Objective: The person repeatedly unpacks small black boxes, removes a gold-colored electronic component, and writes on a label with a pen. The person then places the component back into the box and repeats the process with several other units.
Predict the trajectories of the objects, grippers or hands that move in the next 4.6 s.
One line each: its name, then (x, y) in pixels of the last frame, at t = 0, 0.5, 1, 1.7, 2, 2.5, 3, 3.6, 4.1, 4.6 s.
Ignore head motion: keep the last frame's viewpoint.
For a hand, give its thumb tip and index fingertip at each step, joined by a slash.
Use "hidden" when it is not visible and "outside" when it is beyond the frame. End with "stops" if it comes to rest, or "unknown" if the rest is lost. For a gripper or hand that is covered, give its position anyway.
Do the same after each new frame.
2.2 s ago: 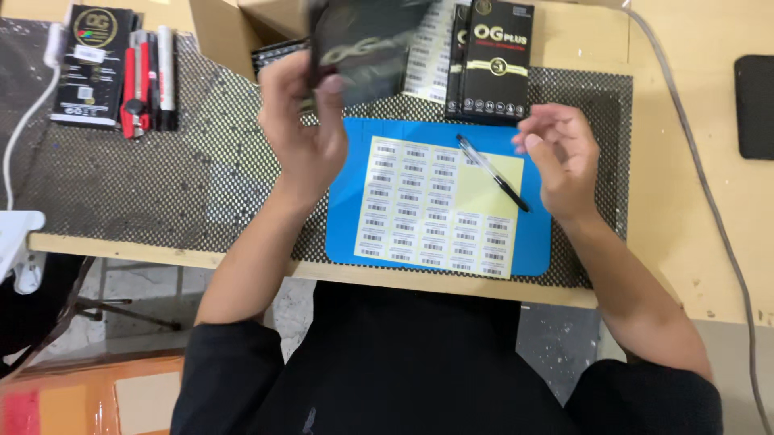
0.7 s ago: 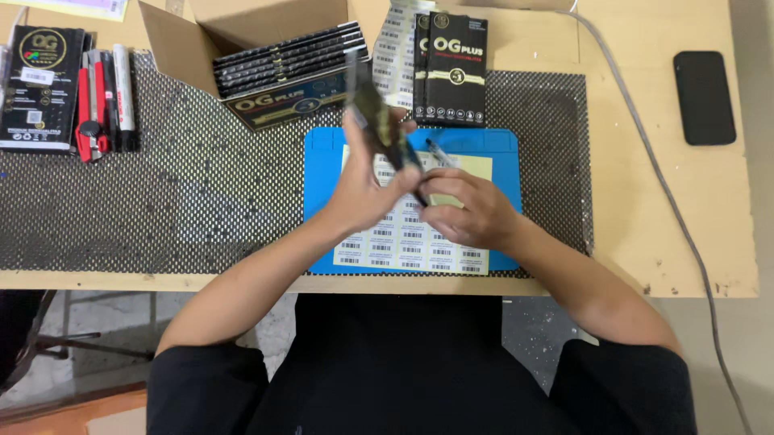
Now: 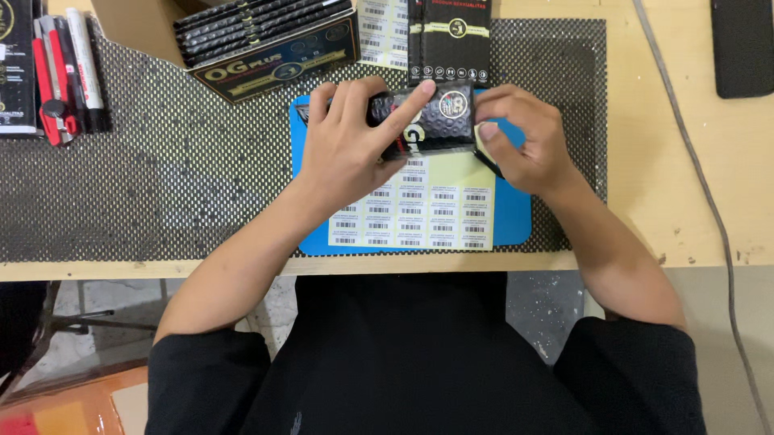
black OG Plus bubble sleeve: (399, 123) (395, 108) (362, 95) (352, 99) stops
gold-backed phone screen with flex cable: hidden (502, 72) (527, 92) (451, 93) (448, 90) (452, 92) (476, 92) (478, 99) (467, 97) (469, 90)
left hand: (397, 131)/(426, 88) (405, 150)/(410, 74) (379, 149)/(386, 66) (410, 127)/(415, 106) (411, 133)/(408, 77) (431, 177)/(422, 89) (442, 174)/(433, 194) (420, 175)/(414, 202) (444, 176)/(446, 191) (436, 167)/(435, 179)
right hand: (485, 124)/(475, 122) (542, 71)/(528, 66) (620, 48)/(584, 33) (463, 153)/(448, 133) (464, 159)/(451, 132) (474, 162)/(460, 138) (496, 154)/(487, 119) (497, 159)/(490, 131) (485, 163)/(474, 132) (481, 153)/(472, 126)

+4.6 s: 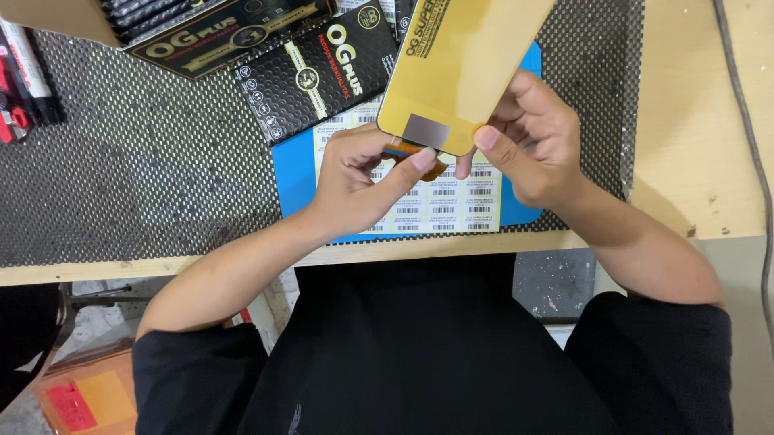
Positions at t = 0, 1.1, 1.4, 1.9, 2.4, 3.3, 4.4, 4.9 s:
gold-backed phone screen with flex cable: (466, 54) (480, 48) (476, 49) (520, 26) (550, 17) (499, 34) (400, 124) (430, 82)
left hand: (427, 157)/(426, 168) (444, 178)/(430, 187) (442, 176)/(441, 178) (433, 158)/(455, 140) (445, 183)/(446, 125) (444, 216)/(460, 197) (426, 178)/(421, 162) (349, 115)/(387, 100)
right hand: (481, 135)/(471, 98) (500, 124)/(493, 70) (497, 121)/(485, 64) (544, 68)/(538, 33) (595, 13)/outside (532, 73)/(517, 28) (454, 146)/(412, 128) (443, 137)/(442, 90)

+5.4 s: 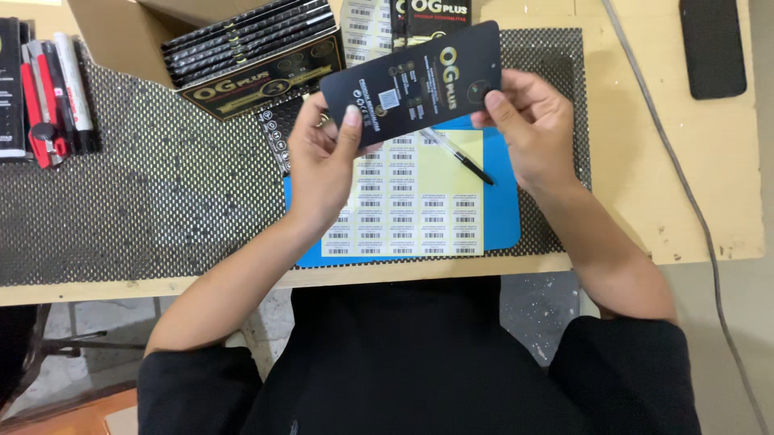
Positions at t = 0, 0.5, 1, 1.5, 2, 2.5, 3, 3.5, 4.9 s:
gold-backed phone screen with flex cable: (414, 85) (442, 95) (408, 67) (414, 76) (461, 85) (472, 85) (471, 88) (429, 61) (452, 158)
clear printed protective film: (414, 85) (442, 95) (398, 145) (458, 143) (489, 162) (481, 173) (458, 184) (438, 181) (457, 131)
left hand: (355, 114)/(352, 95) (417, 170)/(412, 143) (393, 144)/(377, 117) (402, 150)/(355, 71) (405, 172)/(380, 86) (398, 169)/(383, 91) (392, 173)/(383, 98) (386, 157)/(356, 70) (385, 133)/(392, 163)
right hand: (488, 96)/(489, 78) (526, 68)/(522, 67) (432, 207)/(430, 204) (564, 130)/(552, 128) (583, 118)/(576, 116) (586, 147)/(589, 144) (573, 175)/(575, 164) (544, 180)/(533, 176) (554, 91)/(554, 103)

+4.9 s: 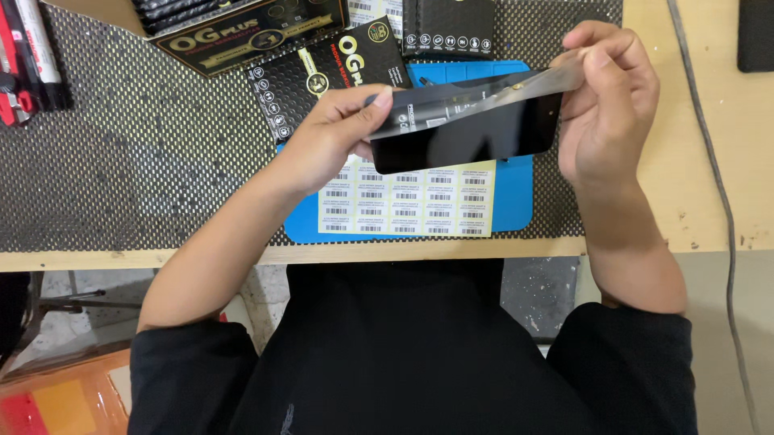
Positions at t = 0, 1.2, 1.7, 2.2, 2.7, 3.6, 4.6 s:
gold-backed phone screen with flex cable: (466, 130) (458, 90) (447, 54) (469, 54) (463, 65) (483, 120) (354, 63)
clear printed protective film: (474, 99) (481, 78) (447, 54) (469, 54) (463, 65) (489, 128) hidden
left hand: (390, 98)/(396, 134) (383, 84)/(394, 120) (357, 81)/(395, 79) (384, 112)/(409, 75) (384, 107)/(408, 75) (386, 101)/(421, 104) (360, 91)/(361, 62)
right hand: (592, 54)/(590, 70) (596, 63)/(588, 71) (574, 56)/(561, 64) (431, 179)/(406, 127) (485, 105)/(486, 35) (576, 112)/(575, 101) (417, 165)/(409, 148)

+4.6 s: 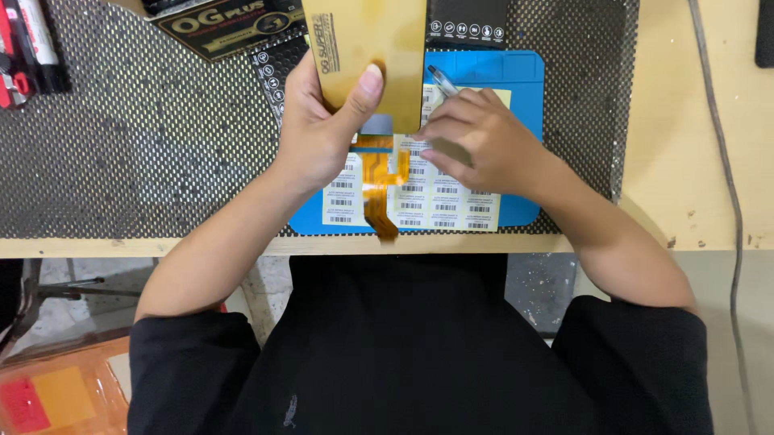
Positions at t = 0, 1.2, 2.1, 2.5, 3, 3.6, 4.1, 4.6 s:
gold-backed phone screen with flex cable: (369, 48) (370, 47) (456, 77) (465, 109) (467, 116) (448, 140) (416, 127) (418, 113)
black and clear pen: (445, 85) (445, 85) (445, 85) (445, 85) (445, 85) (445, 85) (445, 85) (594, 87)
white barcode sticker: (414, 143) (411, 141) (511, 89) (495, 100) (495, 94) (452, 118) (420, 102) (418, 85)
left hand: (375, 77)/(375, 47) (378, 73)/(378, 54) (440, 142)/(443, 105) (450, 163)/(448, 146) (449, 168)/(438, 160) (451, 153)/(443, 121) (386, 85)/(419, 80) (401, 90)/(413, 79)
right hand: (426, 157)/(419, 139) (419, 155)/(409, 134) (511, 87)/(516, 51) (490, 105)/(516, 86) (483, 101)/(518, 95) (474, 123)/(490, 74) (481, 150)/(506, 115) (519, 83)/(544, 83)

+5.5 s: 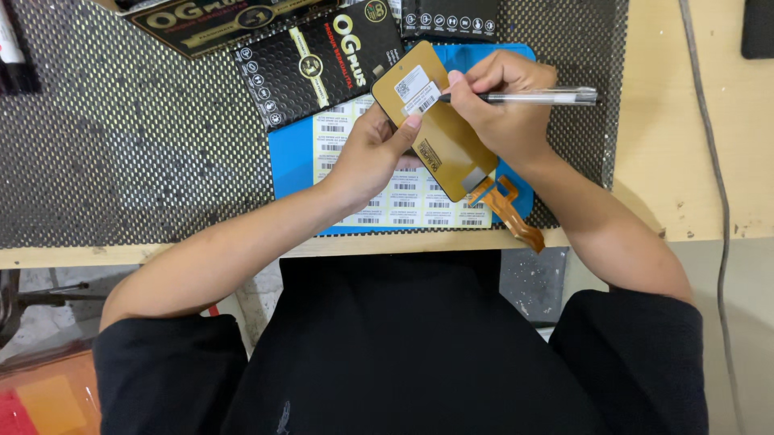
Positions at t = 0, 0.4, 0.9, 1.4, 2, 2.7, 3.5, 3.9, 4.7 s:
gold-backed phone screen with flex cable: (437, 121) (435, 121) (435, 120) (434, 119) (432, 118) (427, 136) (421, 160) (447, 123) (483, 69)
black and clear pen: (520, 97) (514, 101) (514, 103) (513, 104) (512, 109) (564, 76) hidden hidden (505, 135)
white barcode sticker: (422, 100) (422, 101) (423, 101) (423, 100) (421, 99) (429, 116) (424, 135) (454, 97) (499, 41)
left hand: (418, 117)/(423, 97) (417, 119)/(421, 93) (417, 118)/(421, 93) (416, 119)/(421, 95) (414, 116)/(421, 96) (406, 121)/(426, 89) (401, 103)/(438, 107) (384, 61)/(387, 65) (398, 106)/outside
right hand: (453, 72)/(473, 97) (452, 73)/(478, 99) (453, 73)/(478, 100) (455, 69)/(477, 100) (455, 69)/(478, 100) (508, 69)/(532, 74) (477, 131)/(462, 52) (487, 95)/(485, 32) (539, 38)/outside

